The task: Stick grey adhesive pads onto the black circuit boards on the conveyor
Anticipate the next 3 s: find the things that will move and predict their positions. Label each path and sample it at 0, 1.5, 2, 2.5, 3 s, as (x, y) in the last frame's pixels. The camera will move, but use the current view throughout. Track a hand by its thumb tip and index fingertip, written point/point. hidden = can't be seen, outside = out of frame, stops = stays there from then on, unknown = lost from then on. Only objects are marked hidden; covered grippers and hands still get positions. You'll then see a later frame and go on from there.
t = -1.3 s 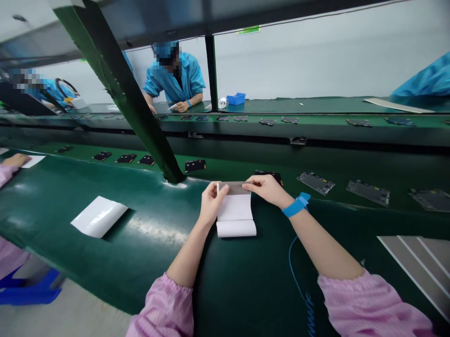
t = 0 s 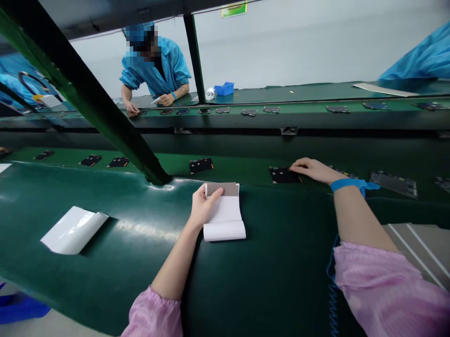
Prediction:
black circuit board: (284, 175) (222, 168) (233, 168) (241, 168) hidden
right hand: (285, 168)/(291, 173) (233, 167)/(236, 171) (233, 163)/(237, 166) (239, 156)/(243, 156) (225, 182)/(233, 184)

